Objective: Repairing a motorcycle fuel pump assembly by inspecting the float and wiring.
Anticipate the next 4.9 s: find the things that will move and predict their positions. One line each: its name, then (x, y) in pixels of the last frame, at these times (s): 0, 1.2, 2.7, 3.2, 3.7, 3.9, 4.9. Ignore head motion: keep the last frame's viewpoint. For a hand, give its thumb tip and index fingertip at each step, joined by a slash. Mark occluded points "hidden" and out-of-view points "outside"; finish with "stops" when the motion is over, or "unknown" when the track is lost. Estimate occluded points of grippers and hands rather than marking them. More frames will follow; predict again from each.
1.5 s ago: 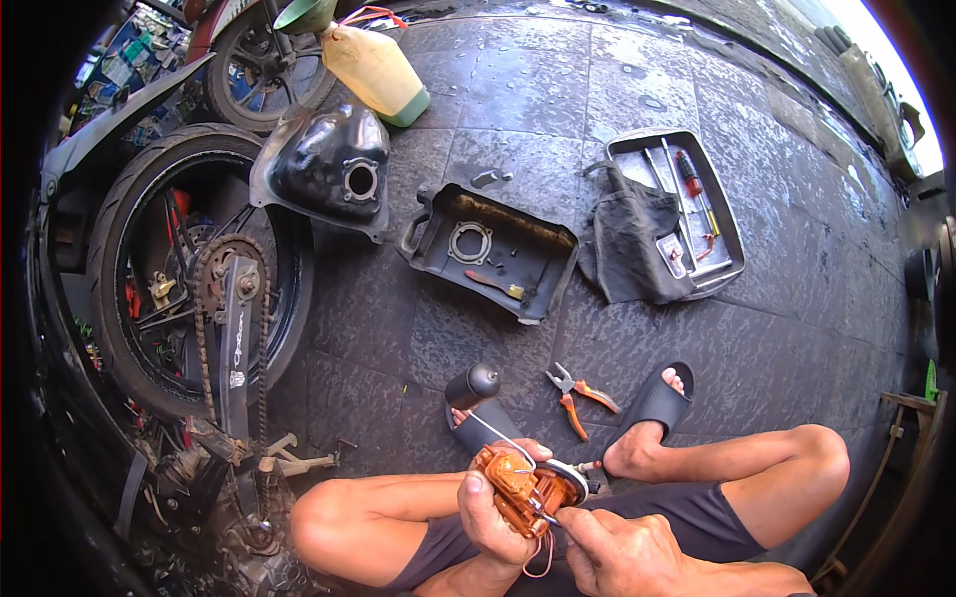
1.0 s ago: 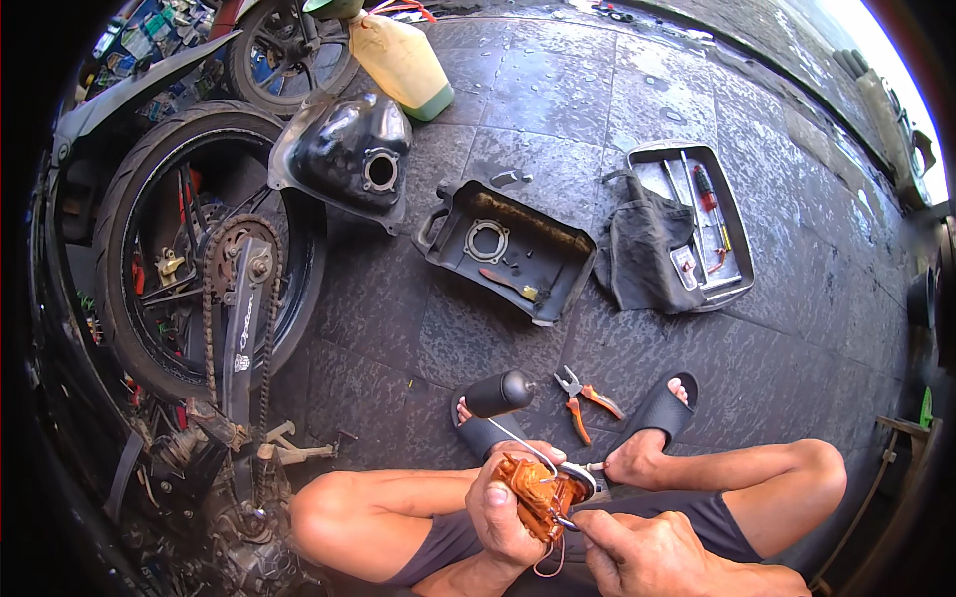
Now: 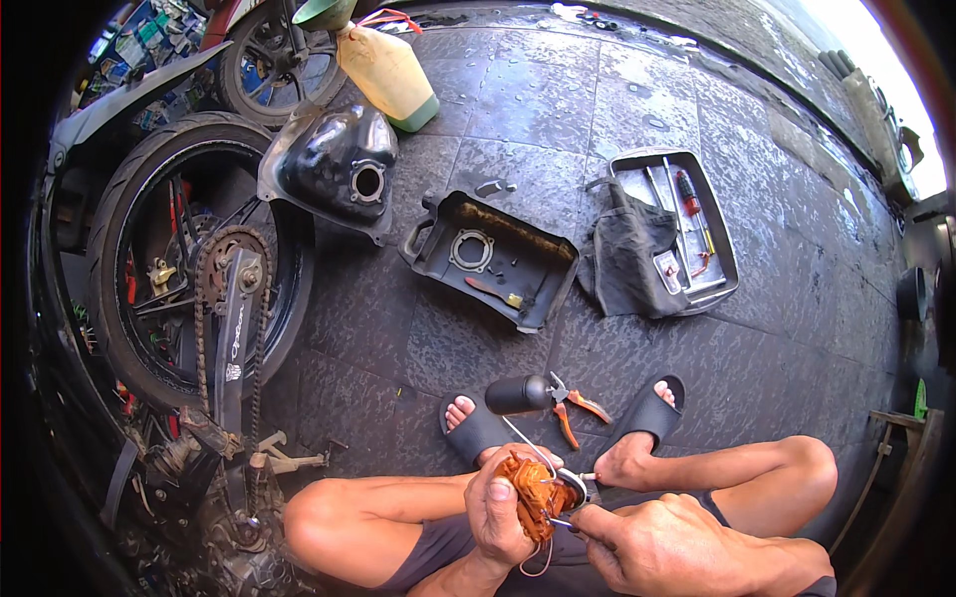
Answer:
orange fuel pump assembly with float: (538, 494) (531, 446) (557, 462) (560, 437) (567, 441) (560, 438) (487, 393)
small black and yellow screwdriver: (566, 524) hidden (623, 503) (638, 521) hidden hidden hidden
left hand: (498, 479)/(542, 468) (464, 424)/(507, 417) (493, 440)/(561, 428) (535, 466)/(579, 419) (566, 495)/(580, 425) (565, 492)/(568, 421) (495, 439)/(492, 390)
right hand: (605, 546)/(598, 526) outside (584, 505)/(589, 476) (621, 519)/(624, 467) (618, 540)/(594, 489) (614, 533)/(589, 482) (525, 480)/(512, 433)

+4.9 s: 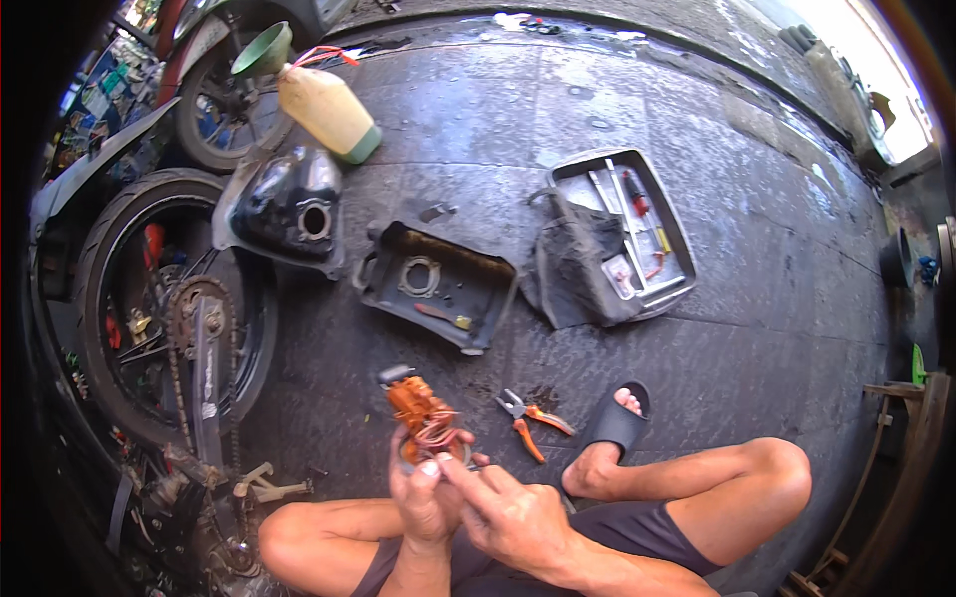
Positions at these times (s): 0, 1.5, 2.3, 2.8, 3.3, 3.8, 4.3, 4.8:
orange fuel pump assembly with float: (426, 419) (448, 427) (449, 430) (456, 429) (449, 432) stops
left hand: (434, 463)/(432, 416) (454, 475)/(447, 417) (458, 475)/(448, 419) stops
right hand: (470, 500)/(447, 457) (497, 506)/(465, 472) (495, 503)/(466, 469) (506, 508)/(474, 472) (501, 509)/(474, 472) (502, 513)/(475, 474) (500, 509)/(471, 474) (500, 505)/(475, 470)

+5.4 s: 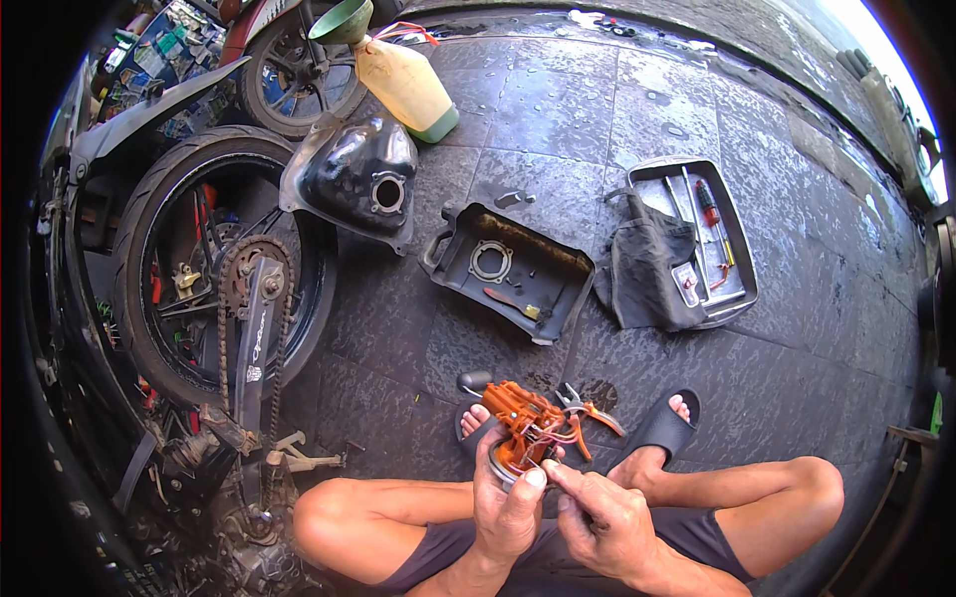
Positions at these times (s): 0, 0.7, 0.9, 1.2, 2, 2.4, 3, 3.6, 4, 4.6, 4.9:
orange fuel pump assembly with float: (523, 427) (563, 455) (562, 454) (564, 453) (580, 469) (571, 459) (564, 461) (545, 451) (543, 453) (534, 456) (533, 455)
small black and yellow screwdriver: hidden (578, 472) (583, 469) (589, 479) (594, 509) (652, 461) (630, 429) (551, 488) (547, 486) (541, 492) (543, 499)
left hand: (533, 471)/(515, 419) (585, 509)/(555, 449) (592, 522)/(548, 449) (591, 528)/(543, 450) (592, 542)/(562, 471) (564, 509)/(553, 456) (540, 509)/(548, 455) (527, 501)/(545, 442) (530, 503)/(539, 444) (542, 509)/(542, 455) (540, 512)/(543, 455)
right hand: (568, 498)/(555, 465) (597, 493)/(591, 468) (599, 495)/(592, 461) (596, 500)/(593, 471) (601, 520)/(615, 492) (628, 483)/(636, 448) (624, 474)/(621, 420) (596, 536)/(571, 489) (585, 534)/(569, 490) (571, 539)/(560, 496) (584, 546)/(569, 503)

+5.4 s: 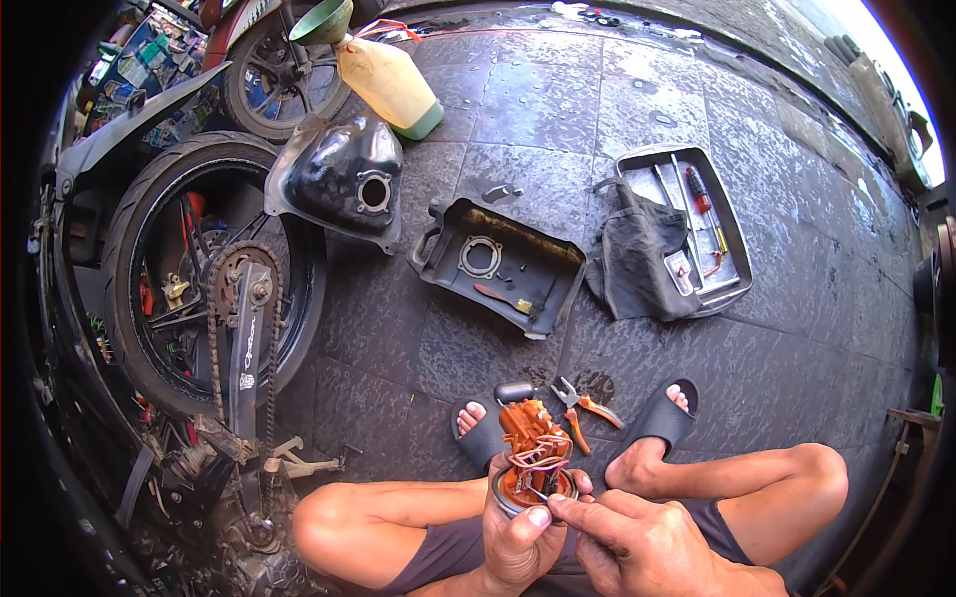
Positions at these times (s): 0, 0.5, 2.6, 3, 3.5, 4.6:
left hand: (541, 506)/(538, 448) (548, 510)/(546, 456) (553, 513)/(519, 455) (551, 513)/(517, 454) (555, 513)/(520, 455) (548, 513)/(538, 459)

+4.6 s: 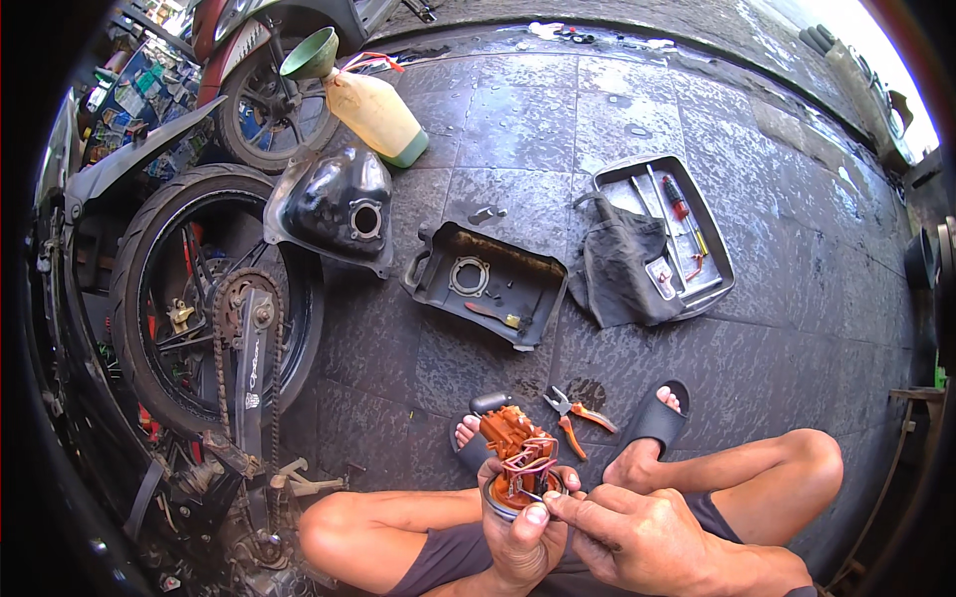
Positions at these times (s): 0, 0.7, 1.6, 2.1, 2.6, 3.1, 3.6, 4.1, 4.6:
small black and yellow screwdriver: (538, 497) (541, 495) (537, 497) (539, 490) (575, 490) (526, 489) (526, 482) stops
left hand: (538, 508)/(527, 458) (548, 507)/(509, 464) (543, 506)/(509, 459) (549, 503)/(509, 461) (526, 502)/(501, 454) stops
right hand: (578, 535)/(559, 502) (578, 532)/(563, 492) (586, 532)/(561, 495) (579, 526)/(561, 491) (589, 510)/(580, 473) (575, 530)/(546, 489) (571, 517)/(550, 482) (574, 517)/(552, 483) (565, 516)/(552, 483)

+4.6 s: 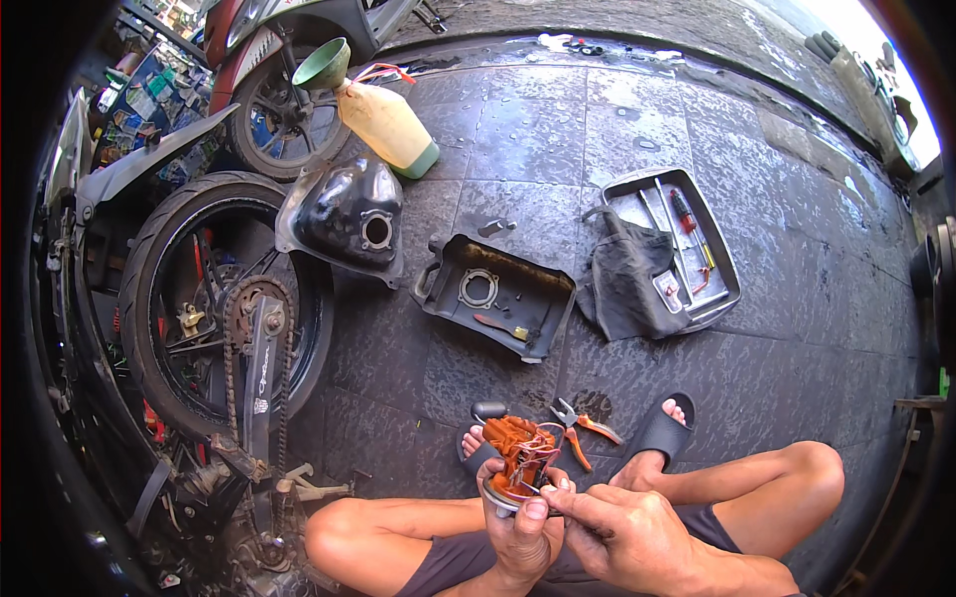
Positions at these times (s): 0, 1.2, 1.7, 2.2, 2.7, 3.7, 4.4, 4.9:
orange fuel pump assembly with float: (521, 458) (546, 463) (552, 476) (547, 473) (543, 477) (544, 461) (552, 465) (555, 463)
small black and yellow screwdriver: (535, 490) (605, 487) (587, 469) (590, 470) (590, 476) (647, 438) (616, 471) (623, 449)
left hand: (539, 503)/(503, 458) (541, 507)/(522, 459) (554, 517)/(538, 471) (572, 531)/(531, 473) (577, 536)/(527, 478) (550, 518)/(524, 460) (507, 498)/(535, 450) (532, 504)/(539, 455)
right hand: (568, 524)/(557, 491) (598, 515)/(593, 470) (583, 496)/(574, 466) (579, 503)/(571, 479) (575, 508)/(570, 494) (616, 484)/(601, 436) (585, 486)/(590, 465) (612, 466)/(594, 448)

